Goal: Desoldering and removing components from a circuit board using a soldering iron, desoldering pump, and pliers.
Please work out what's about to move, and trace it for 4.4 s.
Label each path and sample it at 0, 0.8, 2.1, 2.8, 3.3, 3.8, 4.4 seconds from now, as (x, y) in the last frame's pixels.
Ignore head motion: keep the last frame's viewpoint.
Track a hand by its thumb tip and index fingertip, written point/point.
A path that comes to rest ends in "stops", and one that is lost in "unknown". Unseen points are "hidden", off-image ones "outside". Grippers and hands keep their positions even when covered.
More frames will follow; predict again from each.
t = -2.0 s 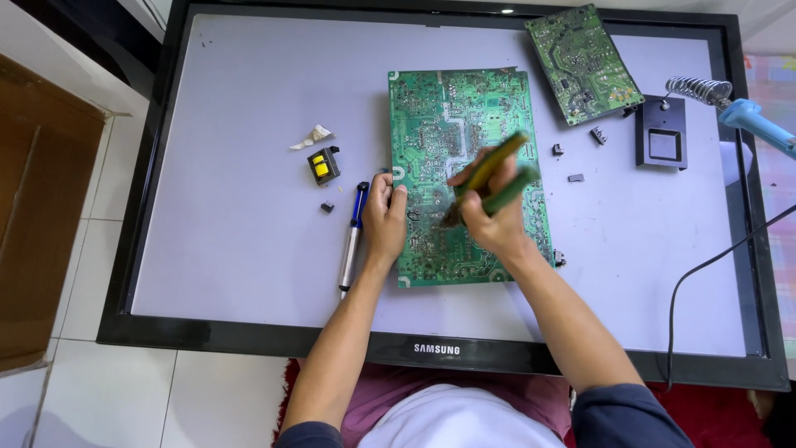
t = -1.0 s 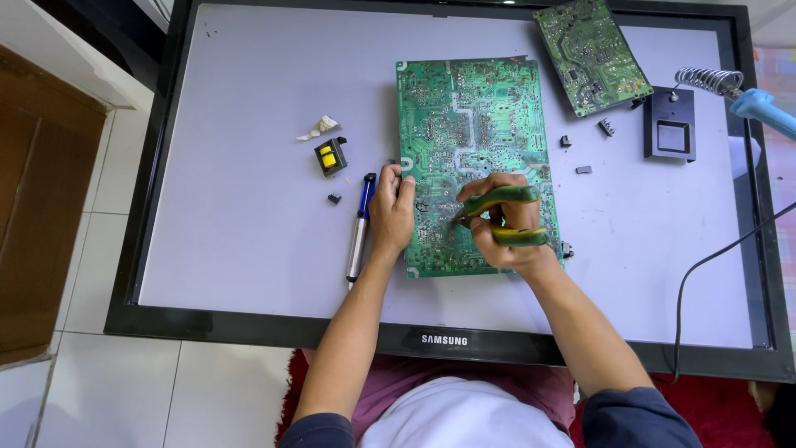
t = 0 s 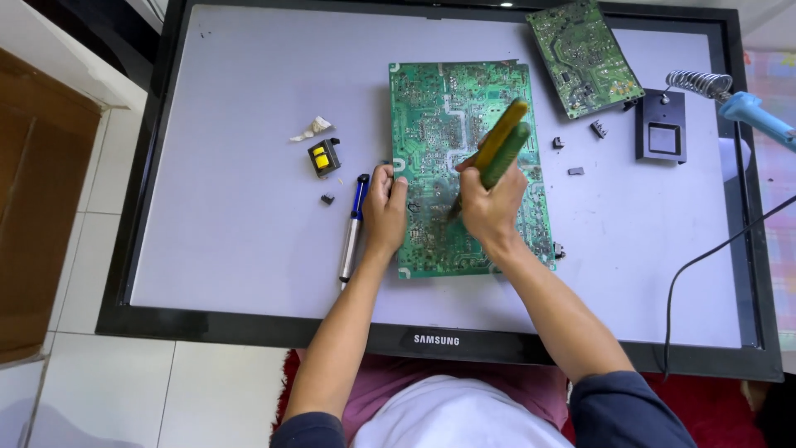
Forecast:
green and yellow pliers: (488, 162) (488, 215) (488, 186) (501, 208) (497, 228) (502, 225) (506, 219)
right hand: (470, 176)/(475, 157) (457, 217)/(460, 196) (460, 186)/(479, 167) (461, 206)/(466, 184) (461, 214)/(460, 204) (475, 208)/(472, 198) (477, 199)/(474, 189)

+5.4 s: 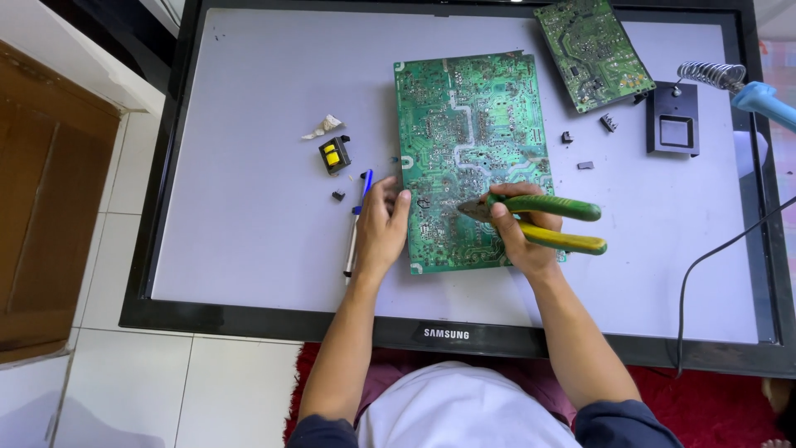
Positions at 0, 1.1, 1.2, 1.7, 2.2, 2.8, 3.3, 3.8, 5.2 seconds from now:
green and yellow pliers: (527, 218) (512, 237) (514, 238) (511, 240) (512, 239) (508, 237) (514, 238) (512, 238) (542, 189)
left hand: (406, 193)/(395, 181) (428, 208)/(405, 191) (428, 208)/(405, 191) (427, 210)/(404, 192) (427, 210)/(404, 190) (427, 210)/(403, 192) (426, 210)/(404, 192) (424, 211)/(403, 192) (431, 215)/(395, 182)
right hand: (494, 200)/(491, 189) (469, 230)/(463, 215) (471, 230)/(466, 214) (465, 231)/(460, 214) (468, 230)/(463, 211) (463, 228)/(457, 213) (471, 229)/(465, 212) (465, 228)/(461, 214) (518, 175)/(514, 164)

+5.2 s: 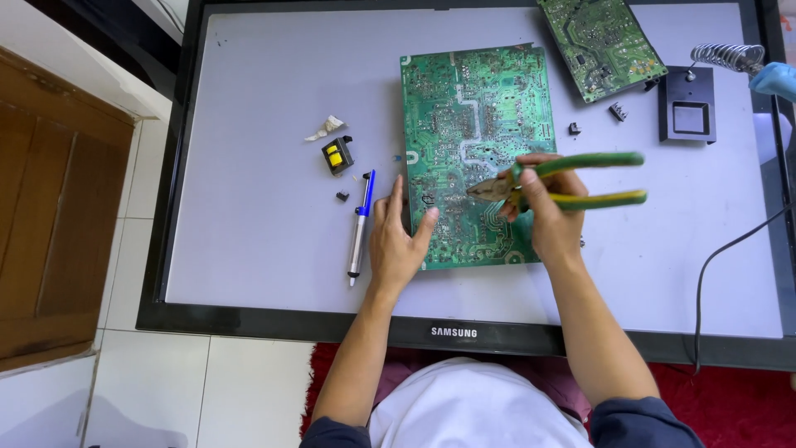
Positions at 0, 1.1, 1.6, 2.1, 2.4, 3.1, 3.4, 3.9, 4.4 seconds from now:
green and yellow pliers: (547, 184) (536, 170) (531, 173) (537, 172) (535, 174) (533, 184) (530, 185) (516, 186) (530, 191)
left hand: (435, 213)/(399, 181) (464, 265)/(428, 195) (468, 265)/(417, 193) (468, 267)/(428, 200) stops
right hand: (522, 171)/(518, 159) (502, 169)/(518, 155) (500, 174)/(514, 157) (504, 169)/(516, 153) (502, 175)/(515, 158) (498, 182)/(512, 165) (495, 183)/(510, 166) (484, 192)/(494, 173) (492, 190)/(507, 172)

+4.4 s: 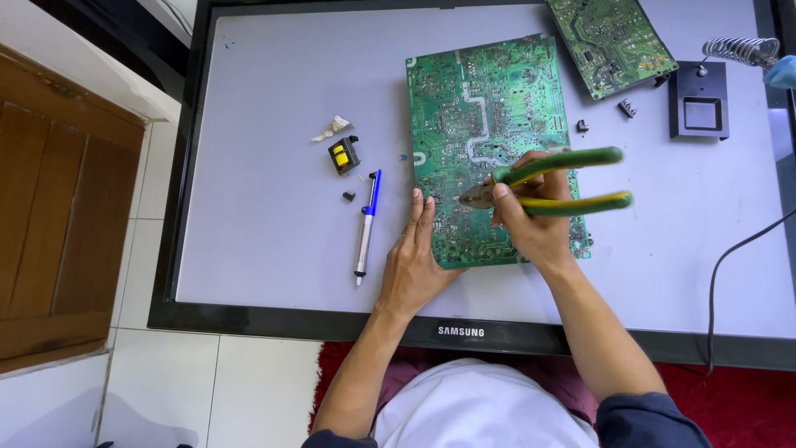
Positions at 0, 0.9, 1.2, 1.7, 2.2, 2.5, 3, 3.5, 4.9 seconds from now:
green and yellow pliers: (537, 188) (526, 185) (549, 174) (560, 154) (562, 165) (537, 183) (555, 185) (537, 202) (536, 202)
left hand: (472, 264)/(434, 199) (472, 263)/(435, 198) (466, 274)/(435, 197) (469, 216)/(469, 196) (441, 196)/(444, 188) (437, 170)/(419, 177) (438, 173)/(437, 156) (428, 171)/(430, 160) (429, 171)/(429, 186)
right hand: (498, 187)/(513, 169) (493, 189)/(506, 171) (510, 174)/(529, 155) (526, 167)/(543, 143) (532, 165)/(539, 151) (500, 188)/(510, 170) (517, 182)/(530, 169) (497, 198)/(509, 185) (499, 192)/(510, 178)

